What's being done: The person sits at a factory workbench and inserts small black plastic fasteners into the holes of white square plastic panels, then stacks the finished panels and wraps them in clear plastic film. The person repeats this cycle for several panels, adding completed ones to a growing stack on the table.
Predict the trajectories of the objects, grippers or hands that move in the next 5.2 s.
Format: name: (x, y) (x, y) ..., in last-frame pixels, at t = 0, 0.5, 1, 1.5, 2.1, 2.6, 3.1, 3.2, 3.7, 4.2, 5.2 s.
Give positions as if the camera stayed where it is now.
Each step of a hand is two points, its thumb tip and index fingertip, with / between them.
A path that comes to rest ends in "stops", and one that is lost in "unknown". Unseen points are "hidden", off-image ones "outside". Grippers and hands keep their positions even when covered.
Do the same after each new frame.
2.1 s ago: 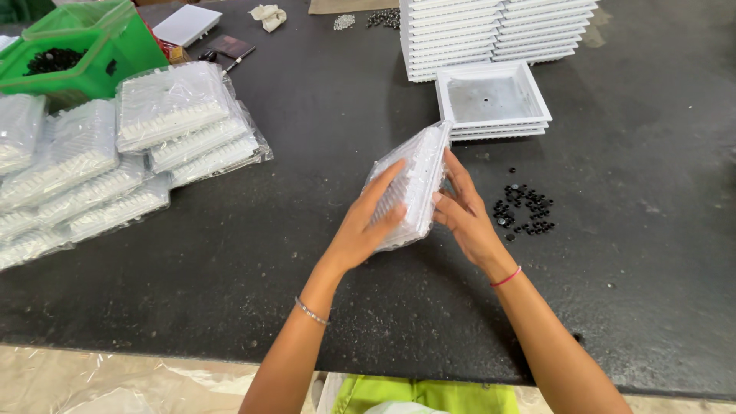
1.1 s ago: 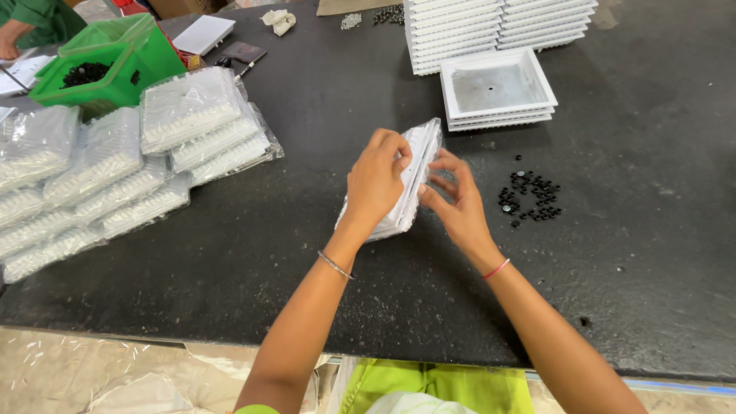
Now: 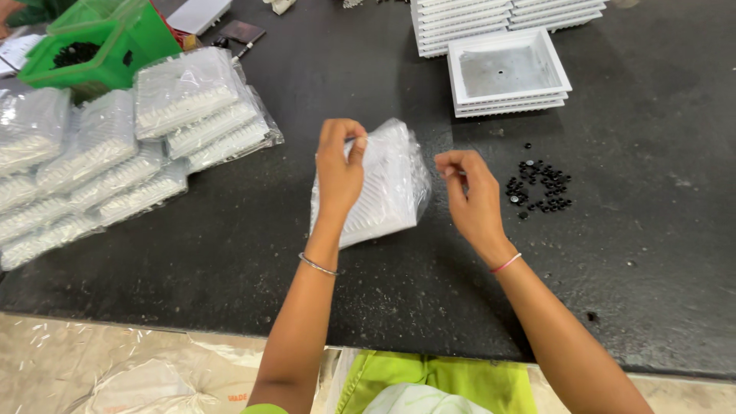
white square plastic panel: (368, 184) (370, 208) (370, 208) (372, 198) (374, 201) (374, 201) (382, 199) (382, 200) (422, 184) (422, 187) (414, 181)
clear plastic bag: (374, 183) (370, 206) (374, 209) (388, 200) (383, 201) (404, 200) (406, 196) (404, 197) (332, 194) (352, 223) (303, 196)
left hand: (362, 139)/(359, 134) (399, 164)/(396, 161) (403, 172)/(399, 170) (378, 158)/(373, 155) (321, 155)/(314, 149) (301, 163)/(294, 161) (329, 181)/(328, 189) (323, 177)/(324, 186) (267, 164)/(273, 167) (358, 213)/(344, 198) (282, 164)/(266, 182)
right hand: (449, 173)/(441, 163) (428, 201)/(416, 184) (432, 204)/(440, 189) (463, 176)/(469, 171) (430, 207)/(428, 166) (479, 170)/(496, 149) (442, 203)/(445, 199) (445, 203)/(447, 200) (487, 178)/(485, 181) (484, 179)/(484, 180) (478, 181)/(472, 176)

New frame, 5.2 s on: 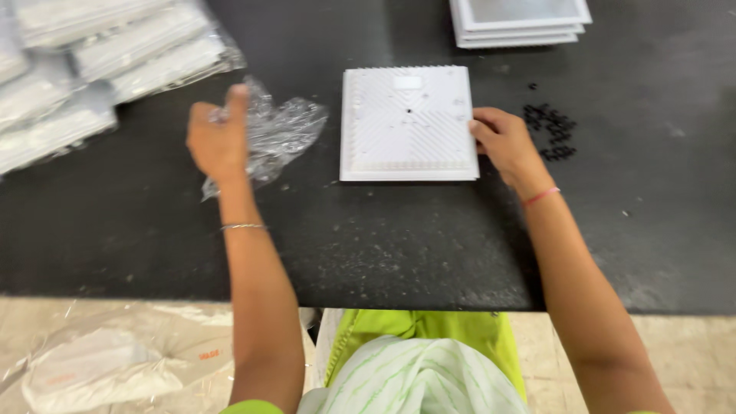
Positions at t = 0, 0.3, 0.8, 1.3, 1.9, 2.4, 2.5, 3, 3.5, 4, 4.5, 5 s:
white square plastic panel: (408, 121) (410, 120) (389, 137) (389, 135) (389, 135) (389, 135) (389, 135) (389, 135) (389, 135) (389, 135) (389, 135) (445, 130)
white square plastic panel: (409, 129) (409, 129) (391, 145) stops
clear plastic bag: (270, 136) (288, 132) (291, 145) (277, 142) (282, 142) (298, 146) (296, 146) (296, 148) (295, 152) (294, 160) (288, 169) (282, 167)
small black plastic fastener: hidden hidden hidden hidden (532, 111) (410, 116) (404, 118) (409, 119) (405, 120) (404, 125) (404, 124) (453, 120)
left hand: (242, 95)/(222, 117) (269, 119)/(267, 112) (304, 122)/(286, 112) (273, 122)/(268, 117) (276, 87)/(271, 107) (291, 108)/(285, 98) (290, 109)/(284, 95) (310, 97)/(299, 91) (313, 105)/(308, 99) (315, 113)/(312, 106) (306, 136)/(328, 129) (294, 126)/(298, 91)
right hand: (471, 123)/(464, 117) (473, 121)/(466, 114) (447, 130)/(439, 124) (540, 117)/(541, 106) (538, 119)/(544, 108) (416, 122)/(411, 108) (409, 122)/(403, 109) (413, 123)/(405, 112) (414, 120)/(402, 111) (436, 125)/(404, 128) (461, 98)/(444, 80) (515, 95)/(495, 109)

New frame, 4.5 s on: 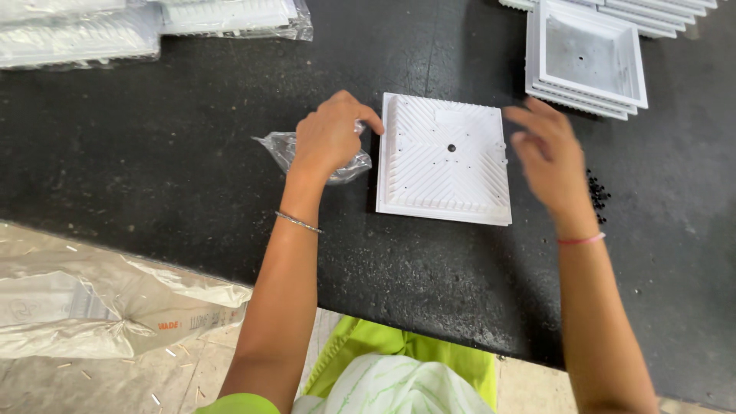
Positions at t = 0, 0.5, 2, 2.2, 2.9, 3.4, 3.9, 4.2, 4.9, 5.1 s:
white square plastic panel: (446, 155) (485, 164) (605, 39) (603, 41) (595, 43) (610, 64) stops
clear plastic bag: (324, 158) (319, 154) (315, 152) (315, 152) (316, 150) (305, 153) (306, 156) (306, 153) (319, 159) (321, 160)
small black plastic fastener: (452, 148) (490, 156) (593, 48) stops
left hand: (353, 130)/(378, 130) (345, 116)/(361, 84) (345, 110)/(346, 86) (346, 112)/(348, 89) (347, 112)/(348, 87) (343, 120)/(344, 96) (349, 131)/(349, 108) (344, 126)/(355, 108) (363, 151)/(381, 140) (364, 156)/(382, 147)
right hand: (517, 141)/(507, 119) (555, 152)/(531, 158) (579, 83)/(589, 73) (575, 82)/(585, 73) (572, 84)/(577, 78) (506, 153)/(509, 138) (538, 168)/(540, 160) (515, 177)/(522, 148) (503, 183)/(491, 157) (499, 185)/(482, 164)

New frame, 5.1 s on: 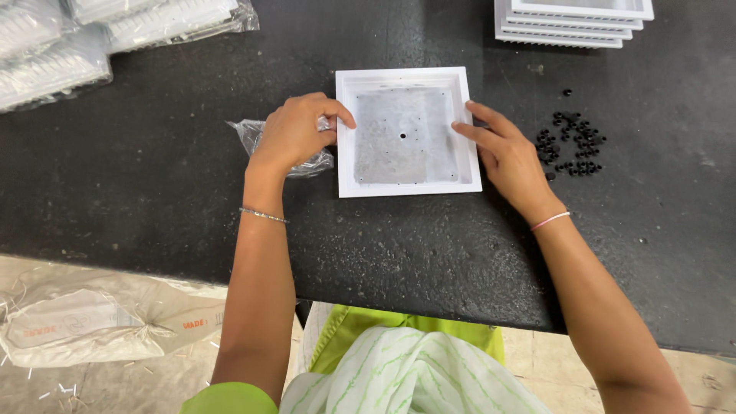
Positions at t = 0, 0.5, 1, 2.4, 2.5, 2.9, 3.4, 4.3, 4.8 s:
white square plastic panel: (406, 132) (411, 133) (419, 139) (420, 147) stops
clear plastic bag: (290, 149) (288, 145) (312, 158) (328, 165) (329, 165) stops
small black plastic fastener: hidden hidden hidden (545, 98) (489, 108) (429, 137) stops
left hand: (334, 138)/(349, 126) (334, 135)/(347, 124) (349, 123)/(350, 124) (373, 127)/(352, 132) (378, 124)/(354, 130) (385, 122)/(358, 129) (387, 121)/(359, 128) (388, 122)/(359, 126) (389, 127)/(359, 127)
right hand: (480, 144)/(457, 126) (490, 140)/(471, 125) (488, 123)/(483, 120) (546, 105)/(549, 91) (498, 116)/(498, 103) (435, 144)/(429, 129) (435, 144)/(429, 129) (451, 147)/(434, 135) (463, 149)/(432, 144)

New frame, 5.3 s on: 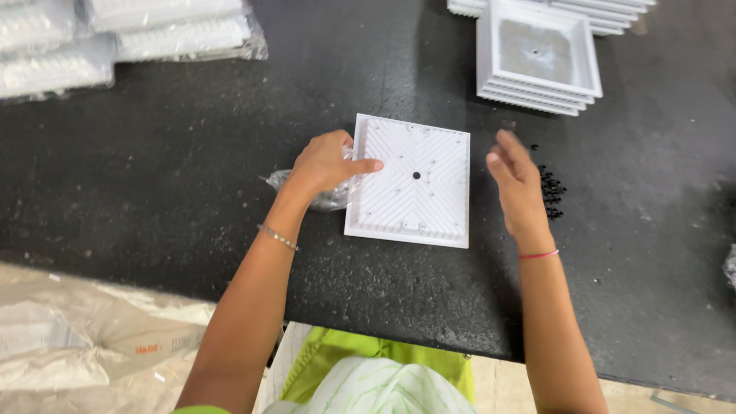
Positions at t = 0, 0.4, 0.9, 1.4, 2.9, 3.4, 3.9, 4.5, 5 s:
white square plastic panel: (411, 179) (423, 170) (432, 59) (560, 20) (551, 41) stops
clear plastic bag: (319, 192) (322, 178) (300, 150) (302, 149) (333, 128) (57, 230) hidden hidden hidden
small black plastic fastener: (535, 53) (535, 53) (535, 53) (550, 27) (541, 43) stops
left hand: (379, 169)/(350, 151) (383, 160)/(367, 135) (340, 111)/(310, 60) (336, 106)/(317, 70) (345, 139)/(358, 109) (57, 233)/(37, 224) (196, 249)/(183, 235) (217, 259)/(219, 256) (210, 254)/(215, 254)
right hand: (486, 160)/(488, 137) (481, 185)/(465, 164) (483, 119)/(484, 99) (556, 60)/(546, 51) (440, 176)/(435, 170) (449, 167)/(442, 165) (436, 181)/(427, 178) (430, 187)/(419, 180) (430, 185)/(419, 178)

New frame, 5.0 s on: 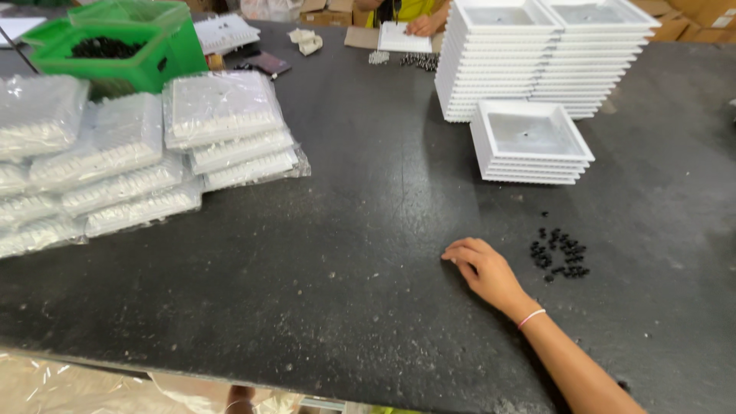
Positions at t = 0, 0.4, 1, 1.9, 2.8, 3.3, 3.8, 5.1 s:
plastic-wrapped pack of white panels: (223, 106) (223, 106) (223, 106) (221, 106) (369, 191) (400, 226) (417, 236) (476, 246)
left hand: (256, 355)/(260, 355) (173, 355)/(185, 343) (127, 231)/(104, 227) (192, 93)/(189, 123) (312, 211)/(299, 193) (346, 249)/(327, 228) (398, 261)/(367, 230) (445, 278)/(449, 240)
right hand: (457, 261)/(446, 255) (456, 261)/(445, 256) (456, 256)/(446, 251) (462, 253)/(455, 248) (465, 236)/(451, 232) (457, 241)/(447, 241) (460, 248)/(467, 216) (484, 274)/(478, 245)

